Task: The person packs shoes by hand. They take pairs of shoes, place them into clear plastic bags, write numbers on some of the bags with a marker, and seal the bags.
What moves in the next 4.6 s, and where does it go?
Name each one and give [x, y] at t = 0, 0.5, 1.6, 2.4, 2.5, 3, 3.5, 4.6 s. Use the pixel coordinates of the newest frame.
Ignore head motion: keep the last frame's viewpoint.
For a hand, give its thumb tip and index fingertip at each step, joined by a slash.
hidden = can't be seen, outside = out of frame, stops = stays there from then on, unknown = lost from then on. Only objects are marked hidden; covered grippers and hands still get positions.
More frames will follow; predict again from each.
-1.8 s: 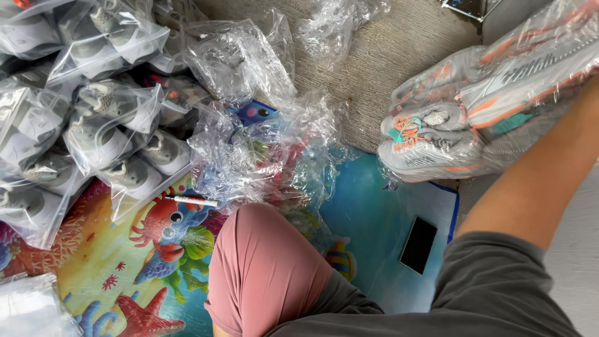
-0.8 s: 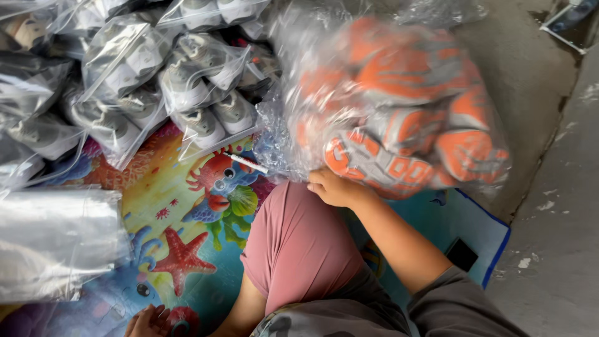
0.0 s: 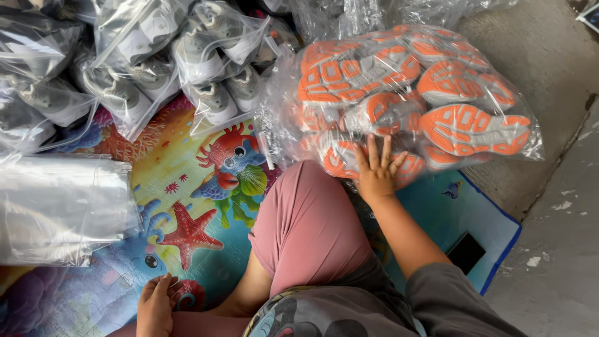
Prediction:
large clear bag of grey and orange sneakers: [401, 101] [433, 74] [436, 116] [442, 126] [445, 120] [443, 120] [453, 106] [387, 135]
grey and orange sneaker: hidden hidden hidden hidden hidden hidden [417, 199] [386, 237]
left hand: [167, 277]/[167, 282] [170, 279]/[170, 283] [188, 270]/[188, 272] [360, 135]/[358, 139] [357, 139]/[356, 140] [358, 168]/[358, 170] [369, 147]/[376, 134] [350, 181]/[343, 179]
right hand: [356, 180]/[353, 147] [402, 139]/[399, 111] [392, 180]/[386, 171] [360, 223]/[355, 221] [363, 195]/[377, 187] [395, 156]/[434, 139] [452, 247]/[425, 218] [417, 269]/[393, 265]

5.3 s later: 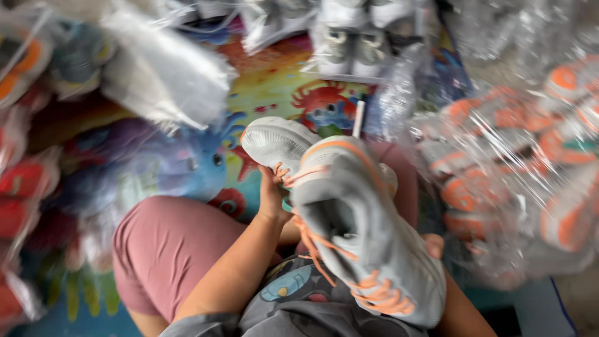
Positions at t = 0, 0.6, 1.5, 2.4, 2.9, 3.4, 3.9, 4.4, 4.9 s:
grey and orange sneaker: [365, 229] [323, 113] [260, 93] [265, 139] [261, 140] [262, 145] [254, 142] [136, 127] [138, 132]
grey and orange sneaker with teal tag: [285, 148] [211, 147] [221, 152] [220, 152] [218, 144] [221, 149] [211, 144] [93, 146] [102, 157]
white marker with black cap: [359, 116] [359, 116] [359, 116] [359, 116] [359, 116] [359, 116] [359, 116] [332, 104] [218, 122]
left hand: [259, 170]/[282, 170] [230, 152]/[190, 135] [252, 166]/[212, 171] [220, 178]/[207, 161] [262, 165]/[240, 181] [262, 175]/[244, 180] [243, 174]/[235, 183] [131, 152]/[126, 165] [255, 171]/[249, 167]
right hand: [432, 266]/[382, 285] [343, 77]/[320, 129] [239, 122]/[272, 104] [276, 175]/[285, 148] [273, 156]/[283, 152] [279, 109]/[286, 105] [314, 100]/[318, 87] [330, 113]/[338, 110] [225, 130]/[220, 122]

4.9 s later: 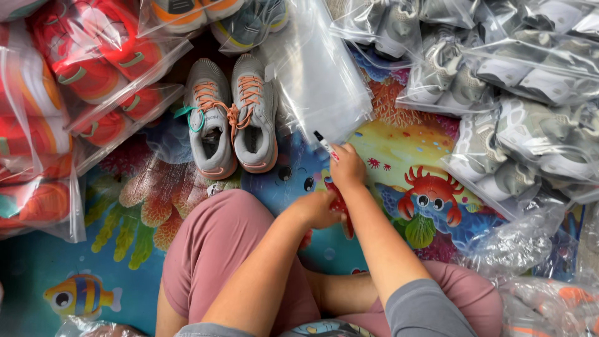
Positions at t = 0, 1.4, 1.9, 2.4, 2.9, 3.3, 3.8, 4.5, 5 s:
white marker with black cap: [328, 148] [369, 156] [367, 198] [393, 189] [422, 186] [416, 180] [379, 202] [395, 279] [407, 211]
clear zip bag: hidden [356, 155] [363, 200] [334, 210] [352, 208] [361, 166] stops
left hand: [344, 222]/[336, 211] [304, 179]/[294, 180] [344, 224]/[340, 195] [318, 235]/[351, 212] [374, 203]/[363, 181] [375, 204]/[356, 166] [364, 203]/[360, 192] [369, 316]/[359, 305] [334, 213]/[327, 189]
right hand: [332, 160]/[331, 149] [374, 188]/[357, 187] [372, 212]/[368, 197] [388, 205]/[392, 198] [410, 201]/[409, 195] [414, 196]/[402, 194] [384, 212]/[385, 201] [402, 252]/[397, 249] [415, 211]/[402, 204]

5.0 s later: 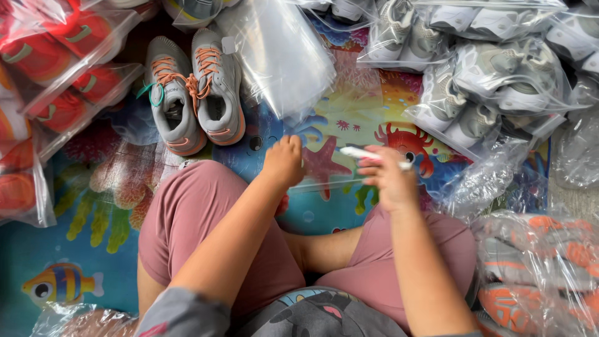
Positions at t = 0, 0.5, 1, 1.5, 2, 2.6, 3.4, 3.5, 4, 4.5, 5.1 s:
white marker with black cap: [374, 157] [328, 120] [343, 134] [350, 145] [360, 149] [374, 135] [389, 141] [383, 136] [388, 147] [370, 206] [368, 211]
left hand: [309, 174]/[298, 150] [305, 187]/[293, 146] [306, 188]/[293, 146] [305, 186]/[293, 146] [304, 184]/[293, 146] [305, 186]/[292, 144] [303, 185]/[292, 144] [303, 185]/[291, 144] [329, 158]/[312, 146] [322, 203]/[332, 194] [328, 211]/[328, 207]
right hand: [382, 156]/[371, 154] [322, 125]/[324, 121] [337, 139]/[338, 138] [346, 152]/[346, 151] [355, 154]/[356, 154] [369, 140]/[369, 139] [384, 144]/[384, 144] [378, 140]/[379, 139] [390, 140]/[382, 149] [366, 184]/[363, 199] [352, 193]/[352, 209]

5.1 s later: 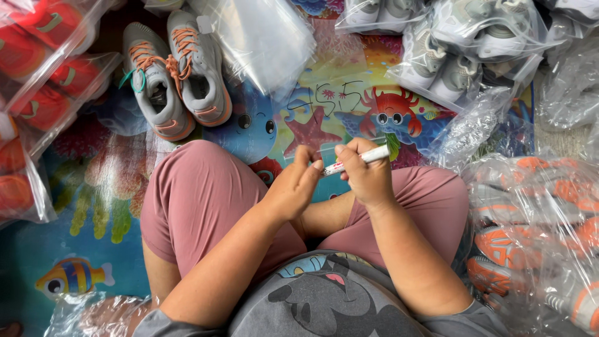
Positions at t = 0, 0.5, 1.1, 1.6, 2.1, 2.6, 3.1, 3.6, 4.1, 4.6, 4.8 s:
white marker with black cap: [356, 160] [347, 191] [427, 119] [423, 128] stops
clear zip bag: [320, 94] [320, 94] [326, 98] [319, 96] [289, 132] [285, 135] [287, 134] [287, 112] [284, 122] [313, 120] [312, 144]
left hand: [319, 170]/[318, 168] [331, 208]/[317, 208] [309, 178]/[310, 149] [310, 149]/[308, 149] [325, 160]/[314, 151] [313, 141]/[315, 148] [327, 147]/[320, 155] [252, 103]/[259, 110] [295, 120]/[292, 124] [283, 125]/[289, 125] [294, 165]/[301, 163]
right hand: [340, 150]/[341, 166] [343, 181]/[350, 200] [443, 110]/[419, 127] [317, 144]/[320, 155] [312, 139]/[318, 151] [310, 136]/[312, 145] [316, 133]/[316, 145] [328, 148]/[333, 158] [317, 153]/[344, 114] [366, 129]/[380, 110] [366, 120]/[366, 121]

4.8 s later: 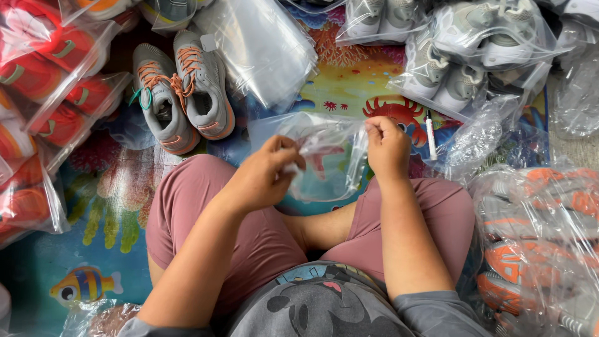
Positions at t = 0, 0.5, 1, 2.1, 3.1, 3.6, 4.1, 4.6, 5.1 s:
grey and orange sneaker: [203, 84] [203, 84] [203, 84] [203, 84] [203, 84] [220, 62] [384, 116] [345, 113] [341, 107]
grey and orange sneaker with teal tag: [164, 98] [164, 98] [164, 98] [164, 98] [164, 98] [189, 94] [360, 150] [339, 154] [320, 141]
clear zip bag: [314, 154] [307, 148] [302, 53] [303, 93] [296, 88] [303, 87] [283, 67] [281, 59] [271, 57]
left hand: [292, 177]/[299, 175] [259, 148]/[267, 140] [274, 107]/[282, 111] [286, 158]/[303, 135] [289, 117]/[293, 107] [285, 118]/[288, 106] [288, 128]/[288, 116] [283, 139]/[290, 109] [273, 130]/[270, 124]
right hand: [367, 130]/[367, 130] [357, 138]/[357, 134] [379, 103]/[377, 102] [357, 128]/[359, 118] [184, 161]/[177, 132] [189, 112]/[204, 97] [445, 166]/[405, 141] [385, 182]/[382, 160] [356, 173]/[365, 158]

